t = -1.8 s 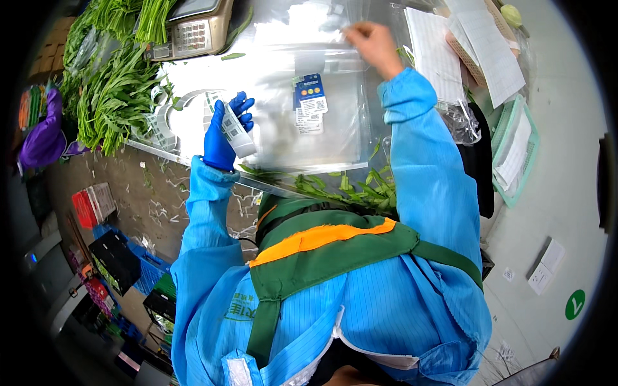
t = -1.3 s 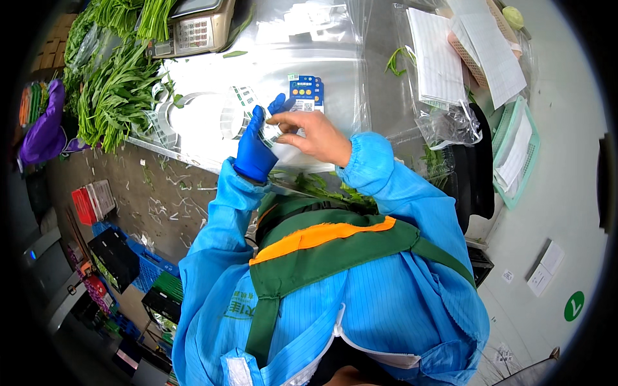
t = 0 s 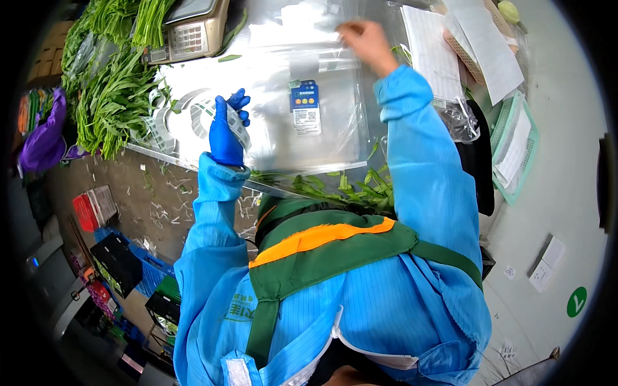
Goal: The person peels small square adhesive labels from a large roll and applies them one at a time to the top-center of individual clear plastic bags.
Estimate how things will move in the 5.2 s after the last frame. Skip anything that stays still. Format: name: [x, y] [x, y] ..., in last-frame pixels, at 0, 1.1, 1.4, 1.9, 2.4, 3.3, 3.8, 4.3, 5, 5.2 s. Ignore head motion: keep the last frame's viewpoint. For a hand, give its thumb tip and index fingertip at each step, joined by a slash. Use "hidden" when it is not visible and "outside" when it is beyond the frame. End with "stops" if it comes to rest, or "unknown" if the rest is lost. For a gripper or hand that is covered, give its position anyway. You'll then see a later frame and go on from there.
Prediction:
strip of small square labels: [224, 116] [253, 115] [255, 115] [238, 122] [254, 113] [254, 109] [239, 120] [250, 120] [247, 116] [246, 109]
clear plastic bag: [301, 53] [302, 26] [302, 26] hidden hidden hidden hidden hidden hidden hidden
clear plastic bag: hidden [306, 113] [306, 113] [309, 23] [304, 27] [304, 27] hidden hidden hidden hidden
clear plastic bag: hidden hidden hidden [307, 114] [307, 114] [306, 112] [303, 27] stops
small square label: hidden hidden hidden hidden hidden hidden hidden [287, 156] [319, 98] [322, 102]
left hand: [222, 99]/[241, 91] [292, 144]/[288, 132] [290, 136]/[288, 132] [229, 103]/[254, 98] [268, 116]/[294, 114] [283, 126]/[281, 126] [235, 109]/[266, 100] [255, 116]/[265, 103] [294, 142]/[293, 133] [285, 132]/[282, 130]
right hand: [341, 31]/[338, 30] [326, 99]/[325, 96] [324, 103]/[324, 85] [363, 7]/[372, 1] [289, 147]/[282, 140] [328, 121]/[321, 107] [302, 74]/[294, 57] [294, 156]/[288, 151] [320, 99]/[318, 88] [322, 112]/[316, 88]

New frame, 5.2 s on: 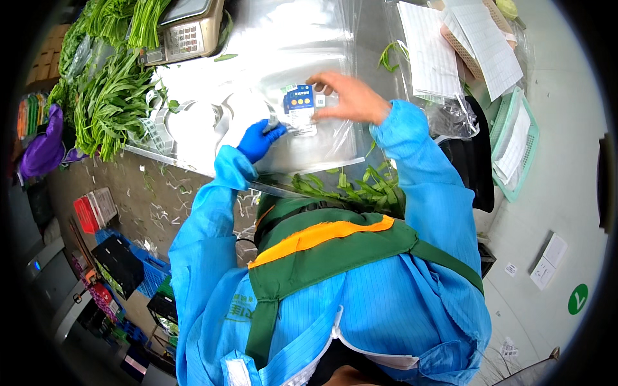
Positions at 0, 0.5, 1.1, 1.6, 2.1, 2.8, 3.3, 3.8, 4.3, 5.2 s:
strip of small square labels: [243, 108] [229, 122] [226, 119] [246, 112] [237, 102] [226, 120] [237, 118] [245, 107] [247, 106] [234, 119]
clear plastic bag: [301, 112] [298, 29] [298, 25] [298, 25] [298, 25] hidden hidden hidden hidden hidden
clear plastic bag: hidden [301, 117] [301, 117] [301, 117] [297, 110] [290, 19] [295, 24] [295, 24] [295, 24] hidden
clear plastic bag: hidden hidden hidden hidden hidden [299, 116] [299, 116] [299, 116] [299, 113] [294, 23]
left hand: [282, 131]/[280, 128] [227, 111]/[248, 102] [228, 120]/[246, 114] [288, 145]/[288, 136] [258, 119]/[260, 117] [223, 110]/[247, 103] [251, 114]/[268, 106] [285, 144]/[278, 132] [288, 138]/[286, 131] [222, 101]/[251, 87]
right hand: [319, 110]/[313, 86] [337, 23]/[352, 7] [283, 151]/[276, 146] [320, 94]/[317, 84] [317, 119]/[311, 99] outside [268, 151]/[262, 144] [319, 97]/[310, 90] [318, 110]/[320, 99] [275, 115]/[267, 98]

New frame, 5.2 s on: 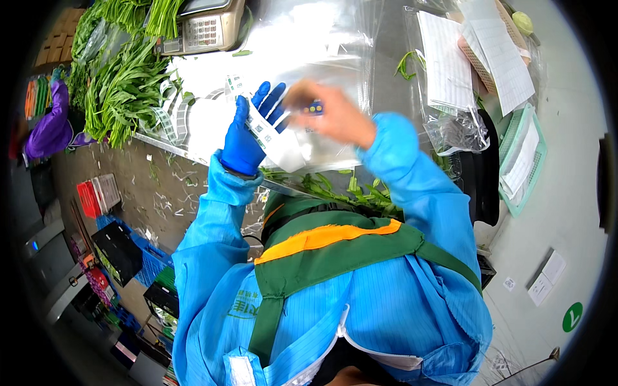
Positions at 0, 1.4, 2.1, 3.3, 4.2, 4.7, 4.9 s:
strip of small square labels: [251, 116] [265, 107] [237, 120] [256, 107] [237, 113] [252, 108] [256, 105]
clear plastic bag: [313, 116] [317, 114] [317, 23] [318, 25] hidden hidden hidden
clear plastic bag: hidden hidden [316, 113] [316, 113] [308, 84] [319, 52] [319, 52]
small square label: hidden hidden hidden [333, 98] [342, 70] [343, 65] [343, 65]
left hand: [240, 97]/[269, 85] [301, 139]/[297, 131] [231, 104]/[255, 101] [301, 142]/[301, 131] [233, 91]/[253, 93] [264, 102]/[289, 103] [275, 107]/[298, 109]
right hand: [294, 115]/[287, 98] [330, 109]/[330, 97] [364, 0]/outside [337, 102]/[332, 94] [344, 55]/[343, 54] [290, 145]/[283, 123] [295, 143]/[291, 136]

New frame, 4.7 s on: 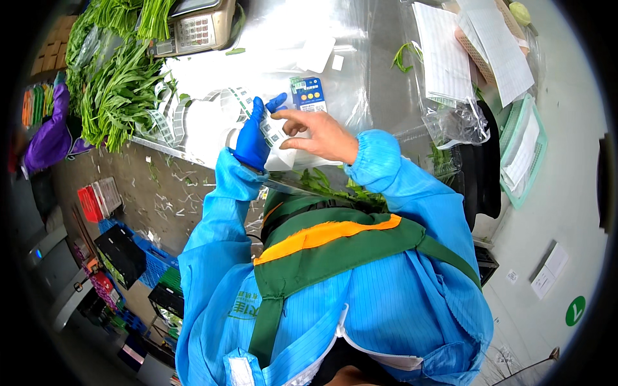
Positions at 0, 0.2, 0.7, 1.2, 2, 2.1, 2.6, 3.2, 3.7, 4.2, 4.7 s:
strip of small square labels: [247, 106] [251, 103] [248, 111] [247, 112] [225, 103] [228, 109] [253, 109] [261, 113] [210, 108] [249, 113] [228, 113]
clear plastic bag: [311, 50] [311, 50] [311, 50] [312, 28] [305, 8] [309, 18] [309, 18] [309, 18] [309, 18] [309, 18] hidden
clear plastic bag: [311, 114] [311, 114] [311, 114] [311, 114] [311, 114] [311, 114] [311, 114] [311, 114] [311, 114] [318, 108] [313, 32]
small square label: hidden [282, 136] [331, 95] [333, 96] hidden hidden hidden hidden hidden hidden hidden
small square label: hidden hidden hidden hidden hidden hidden hidden [291, 147] [327, 91] [341, 96] [343, 39]
left hand: [258, 100]/[285, 100] [270, 105]/[294, 105] [303, 139]/[296, 128] [296, 132]/[296, 126] [237, 102]/[262, 107] [242, 103]/[265, 104] [277, 117]/[288, 106] [291, 133]/[296, 112] [231, 118]/[229, 108] [292, 124]/[292, 122] [215, 89]/[240, 85]
right hand: [286, 142]/[278, 121] [291, 141]/[287, 134] [334, 97]/[331, 91] [329, 57]/[326, 38] outside [283, 37]/[284, 30] [292, 142]/[285, 131] [301, 151]/[295, 144] [333, 91]/[332, 87] [333, 92]/[341, 75] [348, 17]/[357, 9]

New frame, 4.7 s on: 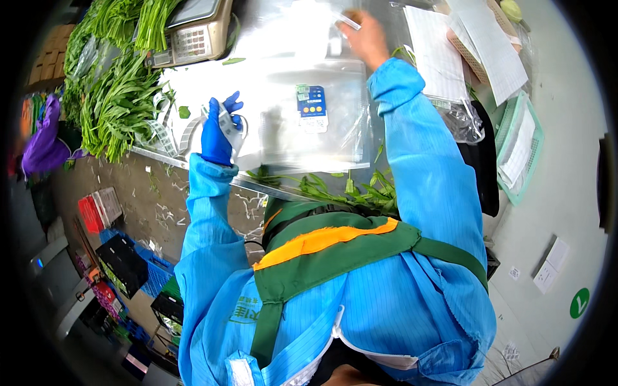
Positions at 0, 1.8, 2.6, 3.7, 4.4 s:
strip of small square labels: [226, 124] [244, 117] [256, 125] [262, 123] [206, 118]
clear plastic bag: [312, 116] [306, 110] [306, 33] stops
left hand: [212, 100]/[236, 96] [259, 104]/[268, 102] [260, 114]/[278, 108] [283, 120]/[296, 115] [225, 125]/[222, 114]
right hand: [338, 24]/[347, 15] [333, 98]/[332, 85] [286, 148]/[274, 130] [297, 146]/[290, 134] [331, 103]/[329, 100]

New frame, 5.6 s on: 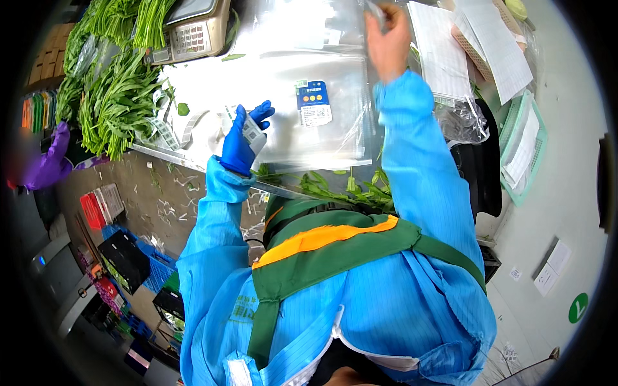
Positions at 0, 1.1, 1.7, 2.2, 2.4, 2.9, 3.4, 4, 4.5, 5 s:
strip of small square labels: [243, 124] [256, 109] [237, 108] [255, 119] [252, 112] [255, 111] [258, 114] [234, 111] [256, 112] [254, 127]
clear plastic bag: [313, 112] [313, 112] [309, 102] [307, 28] [307, 28] [307, 28] [307, 28] hidden hidden hidden
clear plastic bag: hidden hidden hidden [313, 113] [313, 113] [313, 113] [313, 113] [305, 72] [305, 30] [305, 30]
left hand: [243, 107]/[266, 104] [298, 135]/[294, 124] [249, 96]/[258, 93] [249, 103]/[277, 94] [262, 111]/[287, 102] [262, 112]/[282, 107] [301, 136]/[294, 127] [229, 92]/[247, 92] [262, 106]/[285, 101] [250, 107]/[261, 100]
right hand: [362, 19]/[365, 16] [336, 96]/[336, 93] [330, 85]/[329, 74] [293, 101]/[286, 89] [284, 138]/[274, 121] [299, 139]/[292, 134] [333, 90]/[330, 82] [334, 46]/[333, 40] [280, 141]/[276, 124] [313, 128]/[308, 126]

